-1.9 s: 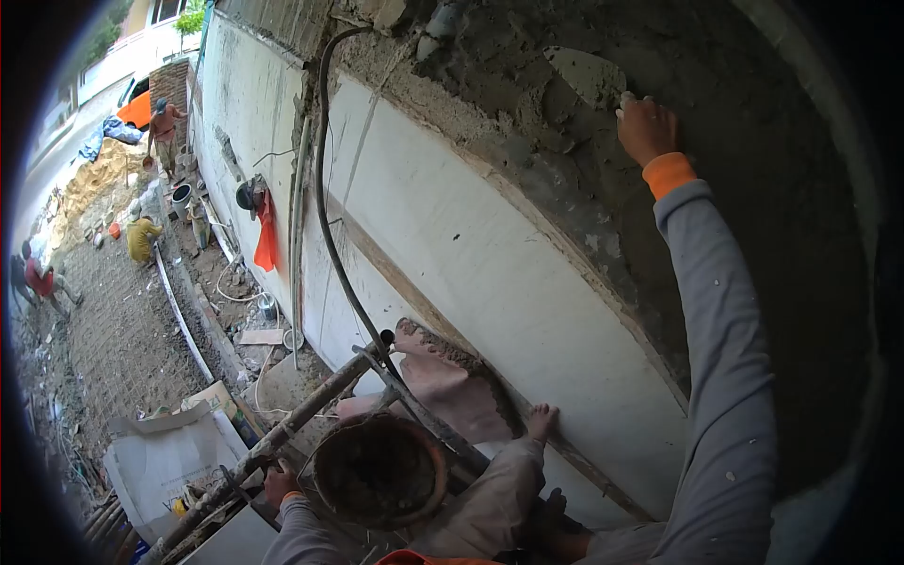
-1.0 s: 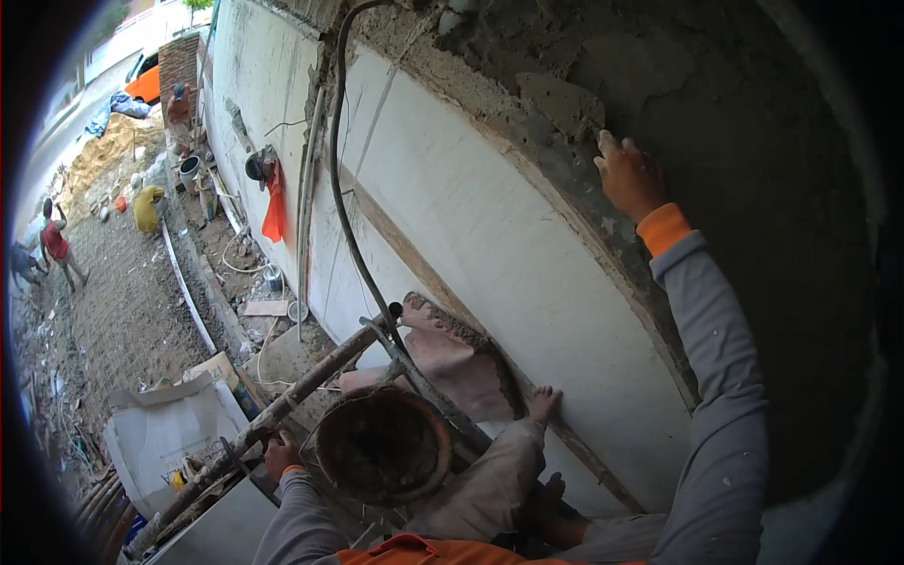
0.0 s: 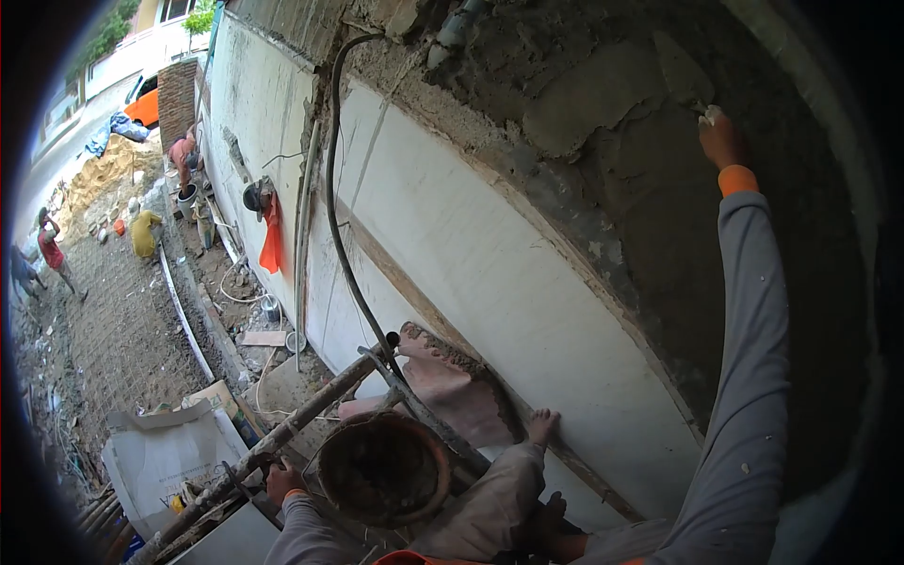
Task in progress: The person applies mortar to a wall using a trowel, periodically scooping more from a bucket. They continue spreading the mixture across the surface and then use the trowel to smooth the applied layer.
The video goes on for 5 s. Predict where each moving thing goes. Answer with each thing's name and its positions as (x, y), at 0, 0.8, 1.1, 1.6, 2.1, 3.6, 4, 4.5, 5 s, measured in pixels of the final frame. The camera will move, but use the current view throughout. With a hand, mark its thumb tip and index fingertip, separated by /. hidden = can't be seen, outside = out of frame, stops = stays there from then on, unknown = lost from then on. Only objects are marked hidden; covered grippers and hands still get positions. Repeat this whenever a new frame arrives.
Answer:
pointed steel trowel with wooden handle: (689, 82) (584, 153) (641, 130) (682, 143) (626, 172) (546, 161) (621, 127) (728, 112) (748, 118)
right hand: (703, 117)/(706, 106) (603, 199)/(610, 194) (655, 179)/(662, 178) (683, 193)/(694, 189) (643, 210)/(652, 208) (554, 199)/(559, 197) (618, 171)/(625, 172) (723, 150)/(731, 151) (756, 146)/(752, 159)

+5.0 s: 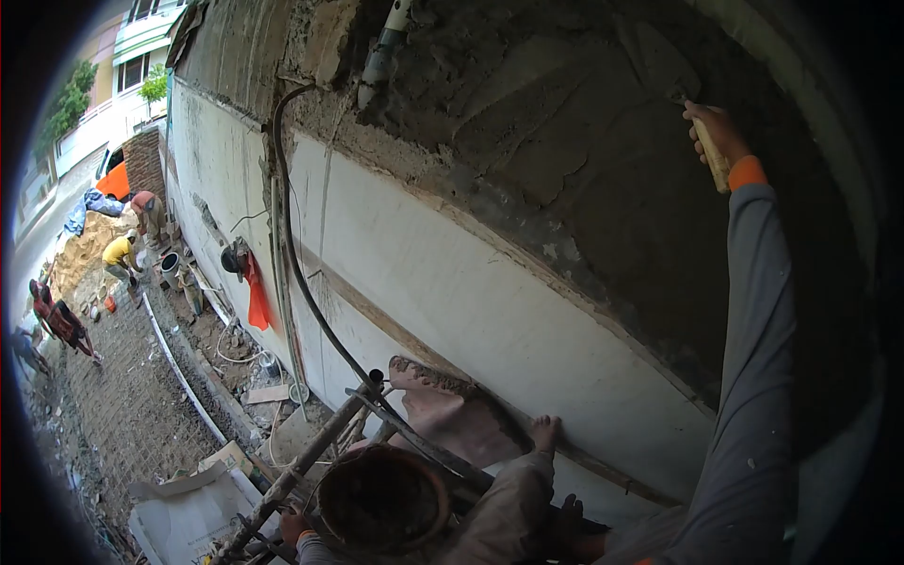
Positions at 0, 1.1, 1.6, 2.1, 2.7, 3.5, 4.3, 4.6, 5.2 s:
pointed steel trowel with wooden handle: (672, 76) (671, 395) (686, 413) (673, 416) (658, 420) (689, 428) (690, 412) (664, 395) (433, 468)
left hand: (292, 503)/(291, 515) (561, 426)/(562, 421) (295, 502)/(296, 517) unknown
right hand: (686, 103)/(688, 118) (695, 423)/(706, 409) (699, 447)/(714, 432) unknown

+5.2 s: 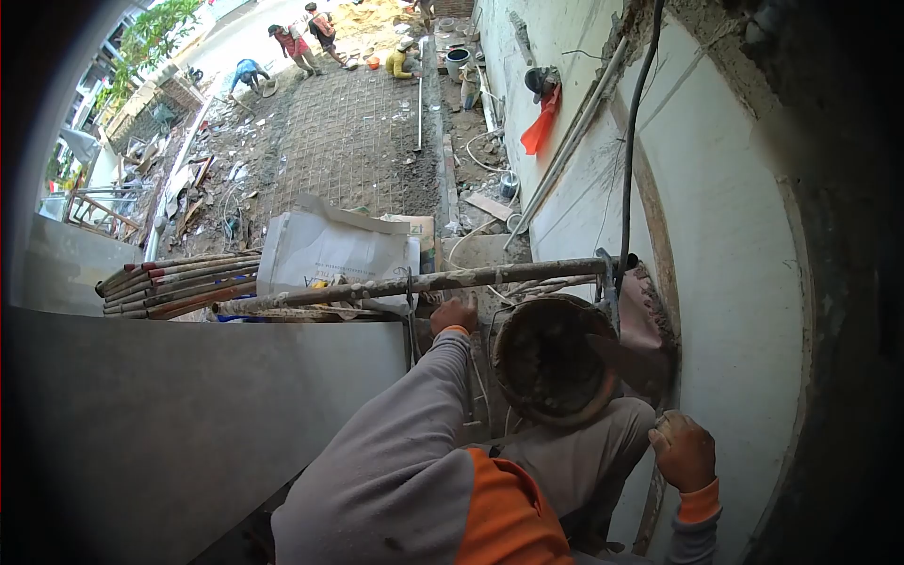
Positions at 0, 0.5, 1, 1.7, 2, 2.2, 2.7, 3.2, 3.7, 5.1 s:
pointed steel trowel with wooden handle: (638, 376) (588, 375) (594, 377) (589, 375) (607, 355) (586, 376) (582, 381) (595, 383) (599, 380) (625, 380)
right hand: (657, 435)/(672, 423) (612, 418)/(617, 408) (610, 411)/(623, 407) (615, 410)/(619, 401) (625, 399)/(631, 390) (609, 413)/(614, 405) (609, 417)/(615, 412) (617, 416)/(629, 410) (607, 417)/(619, 409) (637, 422)/(647, 417)

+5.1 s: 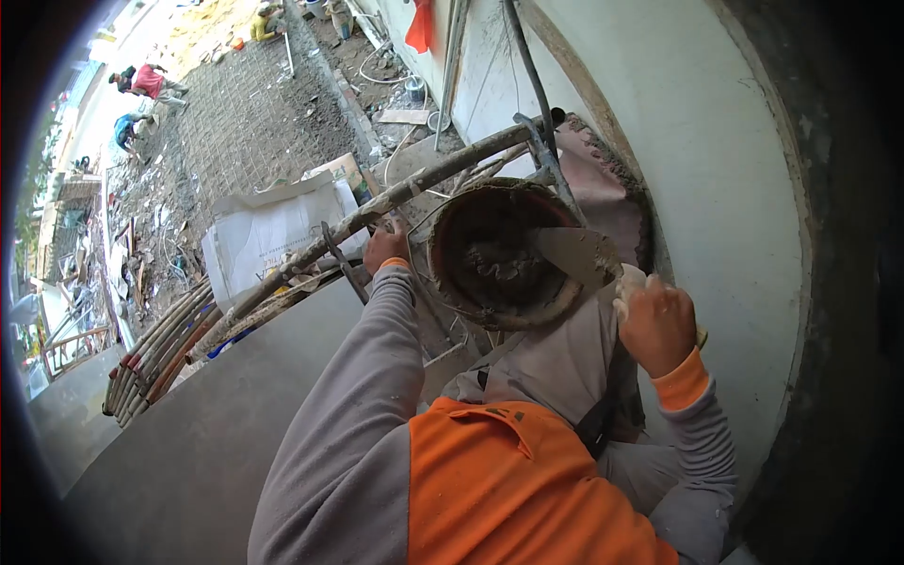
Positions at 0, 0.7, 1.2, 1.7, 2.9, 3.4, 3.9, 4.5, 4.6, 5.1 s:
pointed steel trowel with wooden handle: (589, 258) (524, 289) (547, 277) hidden hidden hidden hidden hidden hidden hidden
right hand: (621, 304)/(631, 296) (565, 327)/(564, 315) (600, 342)/(609, 311) unknown

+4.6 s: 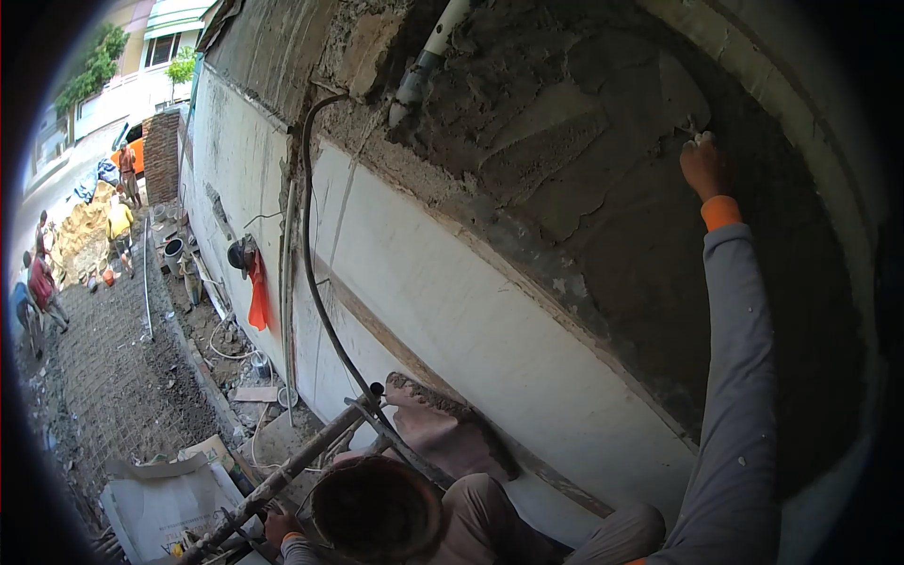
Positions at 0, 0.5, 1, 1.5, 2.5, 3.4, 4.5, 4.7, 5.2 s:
pointed steel trowel with wooden handle: (686, 103) (610, 62) (717, 88) (750, 160) (752, 241) (400, 498) (417, 501) (398, 520) (402, 512)
left hand: (281, 504)/(277, 518) (281, 503)/(275, 516) (281, 504)/(276, 518) (280, 508)/(275, 516) (276, 508)/(275, 513) (290, 488)/(284, 496) (284, 496)/(278, 507) (281, 503)/(277, 514) (281, 502)/(278, 516)
right hand: (690, 143)/(697, 135) (626, 87)/(627, 91) (725, 126)/(728, 114) (754, 199)/(759, 187) (747, 306)/(759, 294) (433, 509)/(434, 501) (446, 514)/(446, 509) (431, 530)/(430, 524) (458, 534)/(453, 514)

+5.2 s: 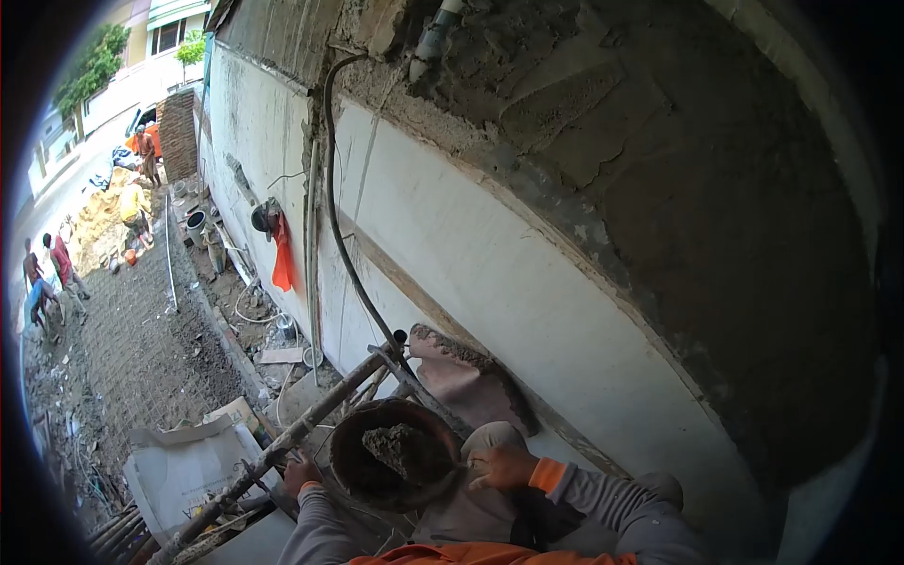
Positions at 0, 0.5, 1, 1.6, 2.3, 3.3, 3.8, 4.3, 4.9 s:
pointed steel trowel with wooden handle: (420, 456) (421, 248) (528, 73) (484, 106) (587, 70) (518, 104) (508, 107) stops
right hand: (474, 481)/(470, 461) (492, 273)/(493, 257) (546, 88)/(553, 95) (503, 134)/(507, 121) (594, 100)/(601, 91) (535, 134)/(540, 126) (526, 126)/(532, 124) (528, 113)/(534, 110) (529, 116)/(539, 115)

